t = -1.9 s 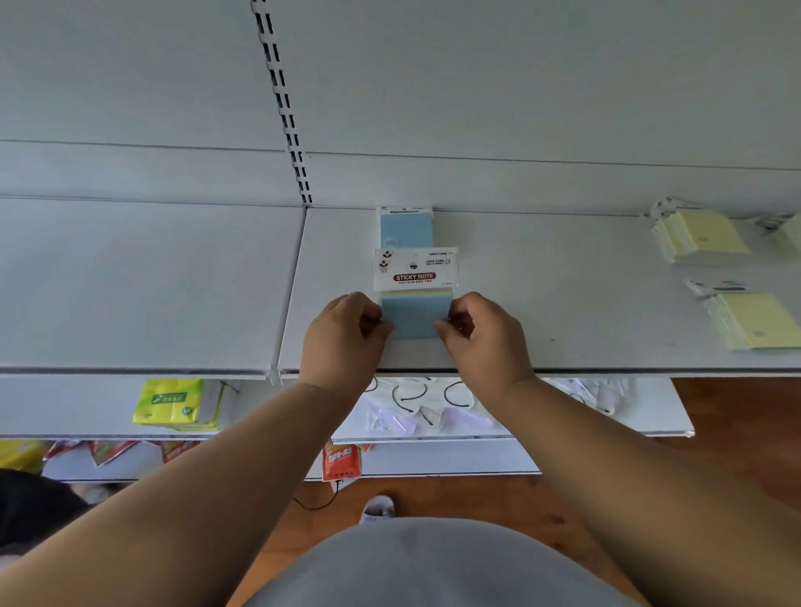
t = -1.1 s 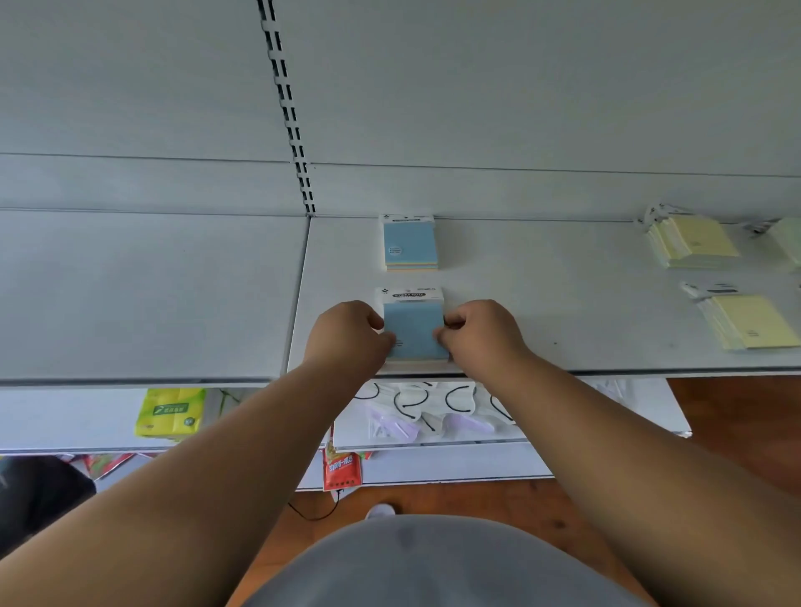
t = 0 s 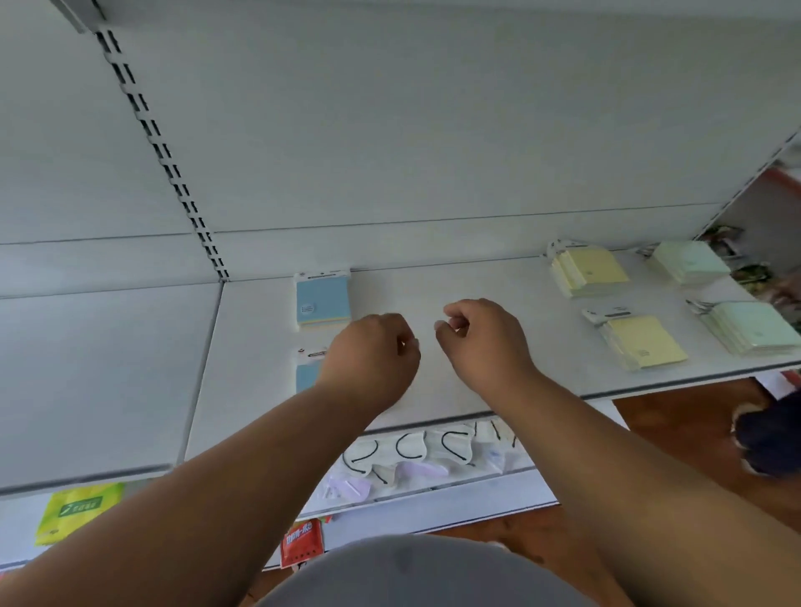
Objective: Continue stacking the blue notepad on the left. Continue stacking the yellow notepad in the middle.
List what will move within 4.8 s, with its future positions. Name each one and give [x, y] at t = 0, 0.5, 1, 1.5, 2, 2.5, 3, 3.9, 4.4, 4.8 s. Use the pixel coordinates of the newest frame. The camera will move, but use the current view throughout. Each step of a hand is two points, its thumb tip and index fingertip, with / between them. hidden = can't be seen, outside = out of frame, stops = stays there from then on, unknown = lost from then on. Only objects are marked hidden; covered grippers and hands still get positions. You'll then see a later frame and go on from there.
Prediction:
stack of yellow sticky notes: [589, 269] [589, 269] [592, 265] [529, 271] [493, 288] [464, 276] [456, 283] [470, 281] stops
left hand: [408, 334]/[410, 344] [561, 287]/[565, 295] [579, 262]/[577, 278] [517, 281]/[505, 264] [480, 308]/[468, 281] [447, 271]/[443, 282] [436, 274]/[430, 300] [456, 305]/[440, 294] [454, 305]/[446, 306] [455, 309]/[441, 296]
right hand: [440, 320]/[446, 305] [589, 269]/[584, 262] [601, 271]/[598, 278] [535, 287]/[536, 265] [508, 302]/[507, 272] [478, 267]/[481, 288] [471, 270]/[477, 289] [483, 305]/[496, 301] [483, 307]/[499, 303] [495, 304]/[506, 308]

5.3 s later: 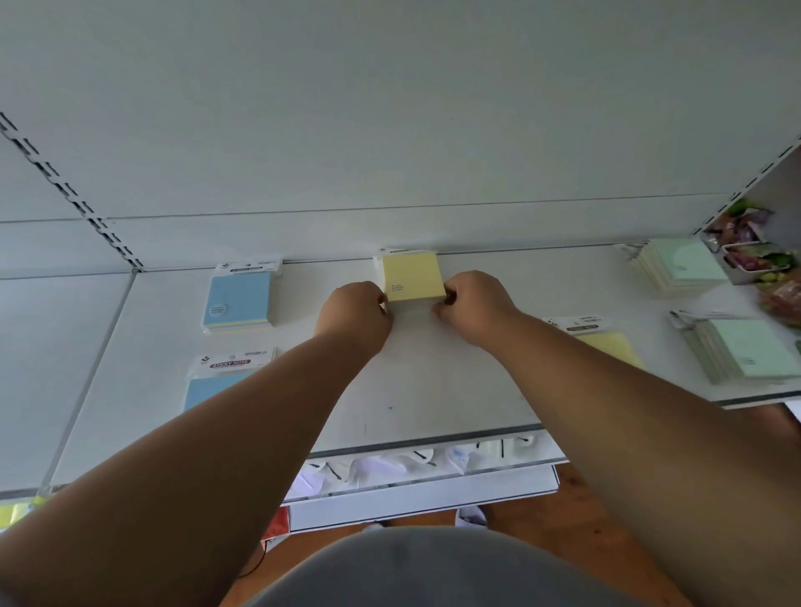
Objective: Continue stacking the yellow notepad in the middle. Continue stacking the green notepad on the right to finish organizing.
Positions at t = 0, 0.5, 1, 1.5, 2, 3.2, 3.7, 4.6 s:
stack of yellow sticky notes: [605, 345] [605, 345] [611, 354] [558, 359] [435, 363] [431, 387] [453, 378] [453, 378]
left hand: [377, 309]/[380, 315] [463, 337]/[459, 321] [585, 352]/[555, 359] [533, 370]/[508, 343] [404, 396]/[405, 353] [395, 395]/[401, 417] [460, 360]/[455, 348] [676, 289]/[666, 280]
right hand: [443, 308]/[456, 315] [495, 324]/[491, 306] [612, 347]/[614, 311] [564, 354]/[560, 356] [450, 373]/[452, 339] [445, 366]/[463, 389] [496, 328]/[494, 332] [729, 258]/[723, 243]

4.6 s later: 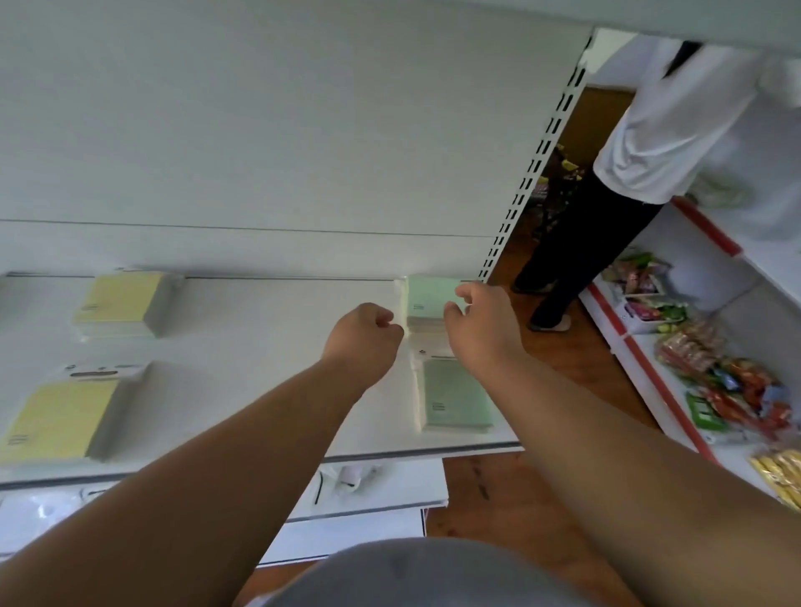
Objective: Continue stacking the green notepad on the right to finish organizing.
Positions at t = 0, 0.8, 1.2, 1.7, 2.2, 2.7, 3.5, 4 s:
stack of green sticky notes: [433, 302] [354, 291] [299, 324] [303, 329] [299, 308] [314, 302] stops
left hand: [392, 326]/[395, 317] [336, 318]/[345, 298] [265, 365]/[264, 327] [267, 371]/[271, 311] [258, 318]/[266, 311] [283, 302]/[288, 307] [282, 327]/[287, 304] [283, 322]/[273, 327]
right hand: [450, 298]/[459, 283] [371, 295]/[374, 284] [312, 352]/[321, 301] [304, 359]/[319, 314] [307, 306]/[309, 302] [326, 285]/[333, 313] [327, 335]/[341, 327] [328, 328]/[347, 331]

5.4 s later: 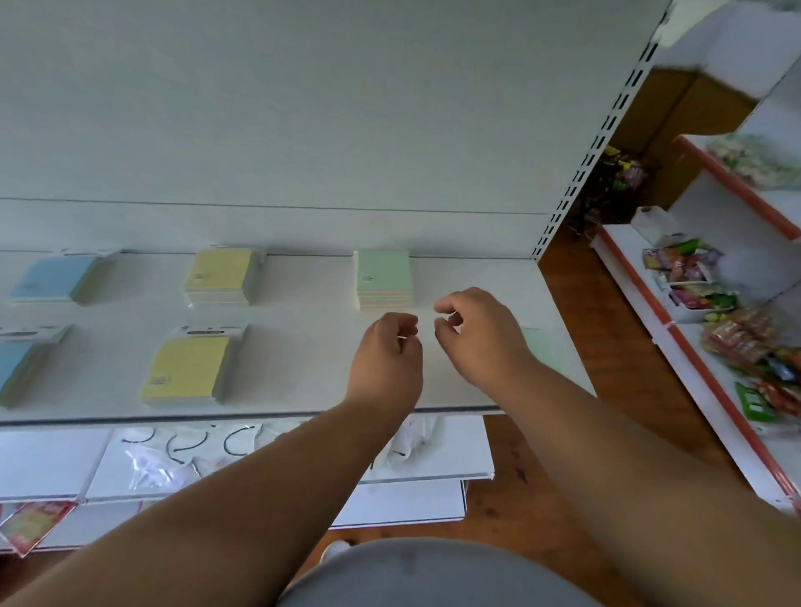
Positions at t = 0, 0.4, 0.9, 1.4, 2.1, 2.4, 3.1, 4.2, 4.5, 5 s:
stack of green sticky notes: [538, 345] [505, 347] [459, 348] [389, 348] stops
left hand: [406, 337]/[414, 317] [495, 368]/[479, 353] [457, 362]/[435, 351] [358, 372]/[356, 331] [366, 365]/[361, 355] [368, 364]/[359, 374] [368, 377]/[343, 361] [365, 387]/[348, 371] [365, 382]/[345, 375] [368, 397]/[349, 387]
right hand: [439, 318]/[435, 305] [512, 354]/[537, 329] [466, 357]/[473, 343] [386, 370]/[401, 325] [397, 357]/[401, 348] [397, 353]/[408, 368] [388, 395]/[423, 385] [408, 394]/[433, 391] [409, 389]/[434, 392] [381, 382]/[427, 391]

